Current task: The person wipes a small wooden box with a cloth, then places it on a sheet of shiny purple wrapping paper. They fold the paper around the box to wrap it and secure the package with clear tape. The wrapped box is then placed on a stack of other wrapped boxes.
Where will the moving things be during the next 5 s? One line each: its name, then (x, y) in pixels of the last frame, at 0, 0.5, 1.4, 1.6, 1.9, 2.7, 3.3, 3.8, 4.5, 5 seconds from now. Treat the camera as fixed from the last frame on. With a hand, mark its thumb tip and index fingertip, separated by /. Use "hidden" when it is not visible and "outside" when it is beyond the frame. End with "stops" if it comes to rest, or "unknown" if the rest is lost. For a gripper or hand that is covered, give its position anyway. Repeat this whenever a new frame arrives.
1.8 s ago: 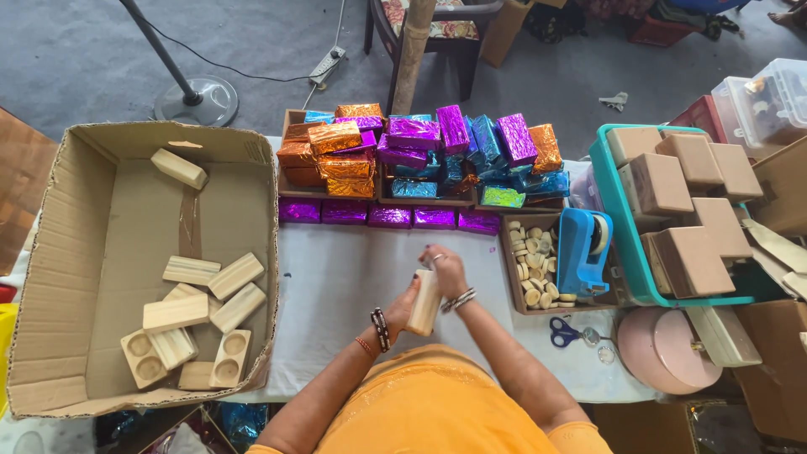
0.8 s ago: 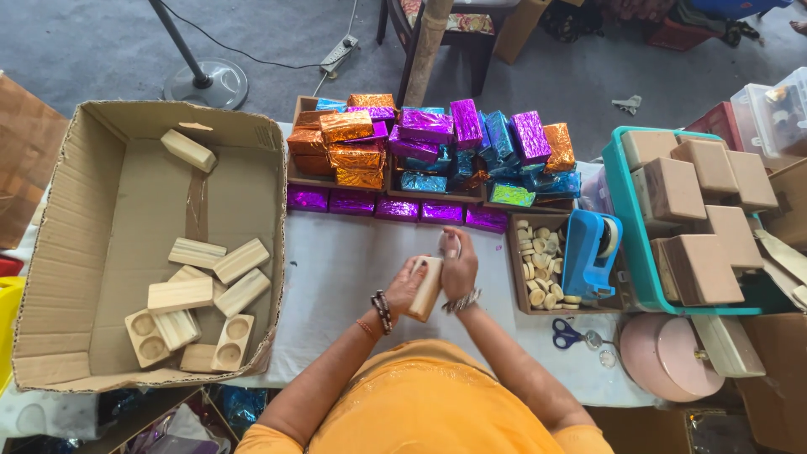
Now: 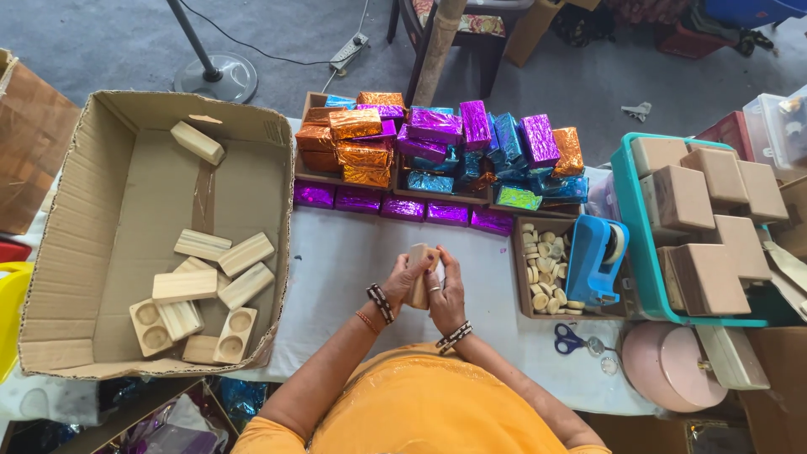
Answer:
small wooden box with swivel lid: (420, 275) (427, 289) (415, 265) (420, 279) (421, 271) (423, 292) (417, 269) (422, 272) (413, 283) (419, 275)
white wiping cloth: hidden hidden (441, 261) (445, 258) (451, 254) (452, 248) (446, 257) (441, 265) (437, 263) (460, 251)
left hand: (426, 256)/(420, 257) (424, 256)/(430, 261) (412, 246)/(429, 249) (419, 247)/(436, 248) (414, 248)/(426, 245) (425, 260)/(436, 264) (414, 252)/(441, 253) (413, 254)/(438, 259) (416, 262)/(425, 254) (414, 256)/(422, 247)
right hand: (432, 270)/(439, 247) (438, 238)/(428, 232) (412, 280)/(415, 260) (427, 255)/(413, 246) (451, 245)/(445, 239) (427, 262)/(419, 261) (415, 279)/(405, 266) (411, 284)/(408, 272) (407, 286)/(403, 268) (434, 258)/(438, 245)

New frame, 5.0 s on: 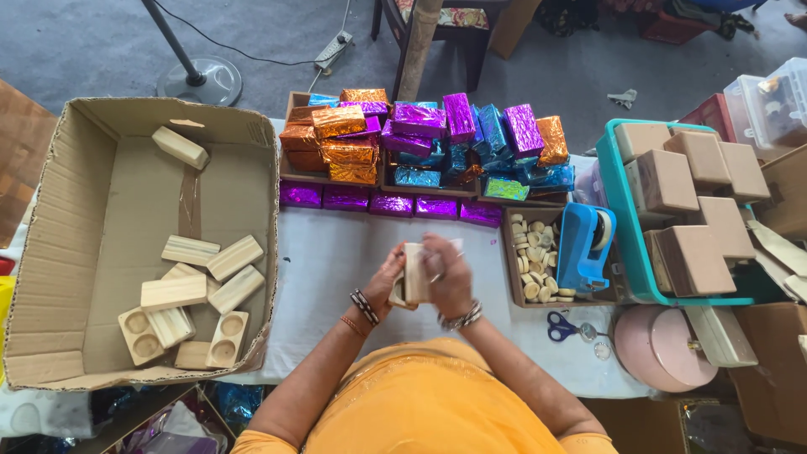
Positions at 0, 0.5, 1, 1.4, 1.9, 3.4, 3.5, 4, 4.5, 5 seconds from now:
small wooden box with swivel lid: (411, 274) (409, 279) (409, 272) (407, 276) (409, 259) (410, 257) (410, 257) (405, 257) (407, 263) (406, 256)
white wiping cloth: (450, 248) (454, 239) (419, 260) (422, 263) (412, 278) (435, 273) (413, 287) (422, 283) (414, 276) (433, 274)
left hand: (405, 255)/(413, 245) (405, 253)/(420, 255) (398, 260)/(414, 259) (396, 261)/(404, 259) (395, 246)/(404, 242) (398, 245)/(404, 238) (395, 245)/(402, 239) (401, 247)/(398, 234) (404, 252)/(404, 243) (396, 245)/(401, 236)
right hand: (424, 256)/(427, 243) (428, 265)/(423, 239) (406, 264)/(429, 248) (417, 282)/(408, 271) (424, 267)/(418, 265) (412, 282)/(411, 272) (413, 282)/(412, 271) (407, 288)/(409, 279) (422, 270)/(416, 260) (432, 263)/(419, 261)

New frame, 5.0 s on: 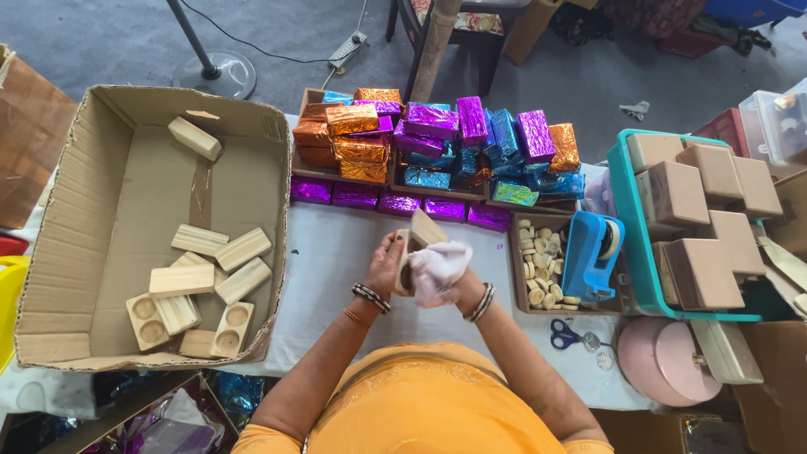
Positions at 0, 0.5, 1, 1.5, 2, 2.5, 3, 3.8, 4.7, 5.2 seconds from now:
small wooden box with swivel lid: (411, 252) (417, 254) (414, 261) (418, 261) (409, 250) (412, 257) (412, 257) (416, 280) (431, 287) (414, 288)
white wiping cloth: (438, 271) (424, 285) (417, 267) (442, 271) (405, 287) (422, 287) (463, 251) (415, 248) (433, 241) (418, 258)
left hand: (402, 241)/(407, 233) (416, 247)/(416, 230) (409, 246)/(413, 236) (416, 252)/(417, 236) (393, 233)/(399, 225) (408, 244)/(412, 230) (395, 237)/(408, 226) (404, 246)/(427, 241) (425, 260)/(438, 262) (410, 249)/(431, 251)
right hand: (437, 260)/(424, 258) (411, 284)/(410, 280) (429, 269)/(428, 262) (439, 251)/(426, 260) (413, 290)/(408, 273) (420, 284)/(417, 265) (457, 253)/(457, 237) (416, 254)/(415, 239) (446, 234)/(442, 230) (403, 279)/(396, 266)

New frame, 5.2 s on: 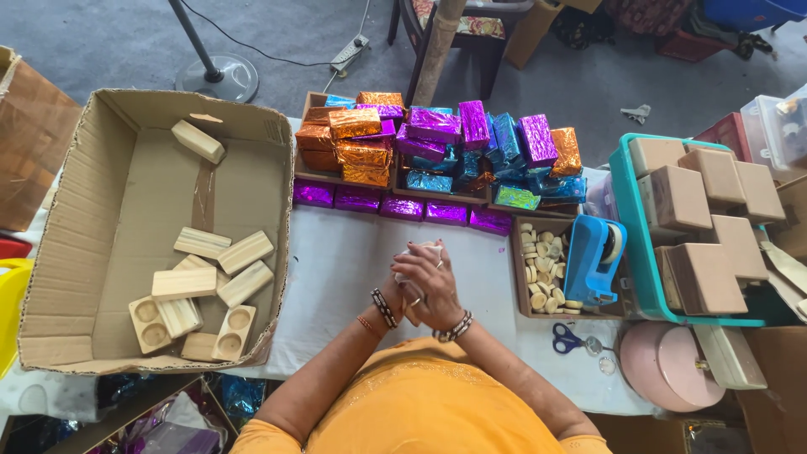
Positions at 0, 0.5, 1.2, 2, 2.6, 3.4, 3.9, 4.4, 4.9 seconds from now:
small wooden box with swivel lid: (414, 290) (419, 282) (424, 288) (423, 284) (413, 282) (413, 273) (421, 282) (384, 276) (409, 288)
white wiping cloth: (417, 260) (454, 251) (448, 256) (424, 279) (440, 261) (418, 269) (444, 278) (432, 274) (416, 268)
left hand: (409, 251)/(430, 253) (411, 257)/(428, 260) (428, 267)/(433, 268) (416, 256)/(440, 259) (409, 255)/(428, 244) (404, 249)/(418, 238) (418, 258)/(426, 248) (375, 256)/(382, 247) (404, 257)/(424, 261)
right hand: (402, 281)/(395, 268) (453, 238)/(454, 235) (442, 235)/(440, 240) (426, 241)/(415, 234) (402, 275)/(393, 258) (415, 276)/(414, 258) (442, 260)/(441, 258) (442, 320)/(442, 308) (413, 278)/(408, 269)

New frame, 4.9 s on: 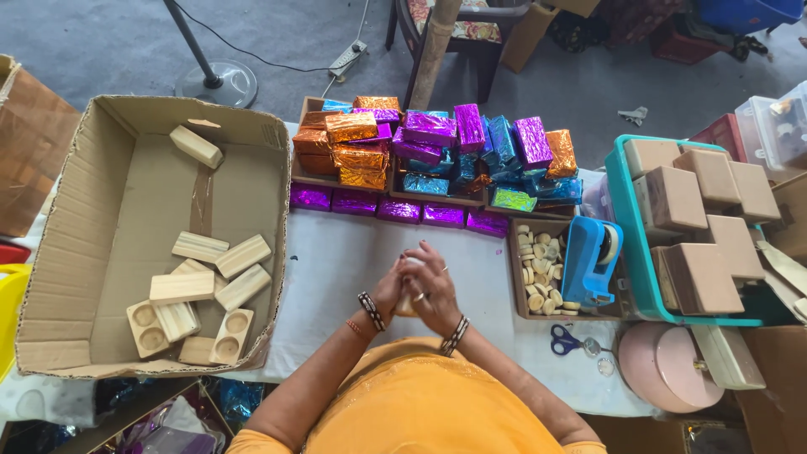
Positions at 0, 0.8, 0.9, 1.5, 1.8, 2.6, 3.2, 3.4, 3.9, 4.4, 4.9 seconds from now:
small wooden box with swivel lid: (407, 288) (418, 261) (415, 270) (413, 283) (430, 288) (419, 273) (430, 278) (398, 250) (436, 278) (421, 276) (431, 289)
white wiping cloth: (414, 266) (413, 260) (413, 259) (413, 254) (449, 248) (446, 265) (448, 244) (430, 282) (466, 248) (435, 270) (443, 243)
left hand: (402, 256)/(422, 260) (406, 243)/(426, 244) (409, 244)/(436, 245) (410, 257)/(434, 256) (437, 284)/(438, 268) (411, 251)/(430, 252) (420, 253)/(440, 255) (385, 237)/(387, 222) (432, 285)/(423, 266) (409, 255)/(437, 253) (423, 268)/(440, 263)
right hand: (411, 276)/(405, 267) (407, 281)/(410, 251) (411, 268)/(408, 246) (412, 268)/(405, 257) (453, 232)/(443, 237) (454, 247)/(447, 246) (455, 235)/(442, 238) (431, 263)/(423, 251) (452, 244)/(453, 230) (420, 265)/(432, 245) (437, 238)/(434, 236)

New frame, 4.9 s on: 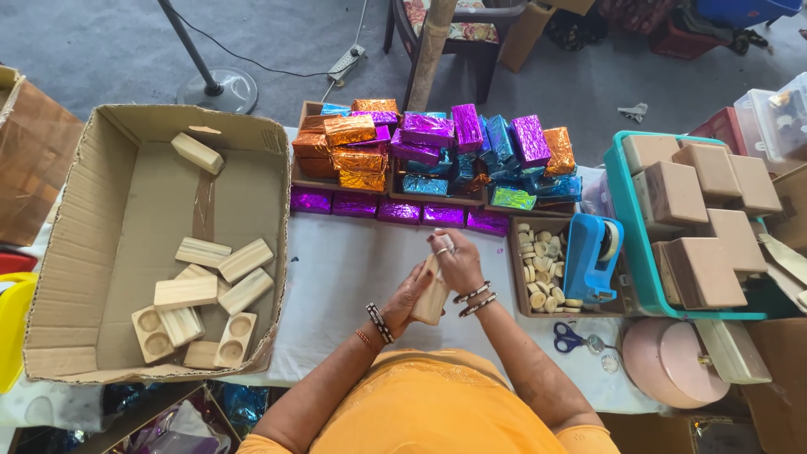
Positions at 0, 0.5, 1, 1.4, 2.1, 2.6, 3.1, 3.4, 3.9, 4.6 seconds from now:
small wooden box with swivel lid: (431, 290) (415, 280) (421, 272) (426, 287) (432, 276) (419, 265) (417, 272) (407, 259) (418, 279) (426, 284)
white wiping cloth: (443, 243) (443, 248) (443, 253) (443, 257) (456, 251) (431, 273) (442, 265) (438, 274) (443, 264) (468, 280)
left hand: (423, 268)/(440, 264) (409, 253)/(425, 245) (408, 256)/(428, 251) (418, 263)/(429, 258) (432, 289)/(421, 267) (399, 252)/(414, 242) (409, 254)/(405, 246) (401, 251)/(382, 245) (415, 274)/(416, 268) (421, 283)/(423, 277)
right hand: (436, 238)/(434, 237) (416, 261)/(410, 254) (410, 280)/(416, 260) (446, 236)/(436, 239) (443, 244)/(451, 230) (402, 290)/(398, 278) (452, 242)/(438, 247) (434, 258)/(433, 247) (450, 253)/(441, 248) (468, 275)/(467, 267)

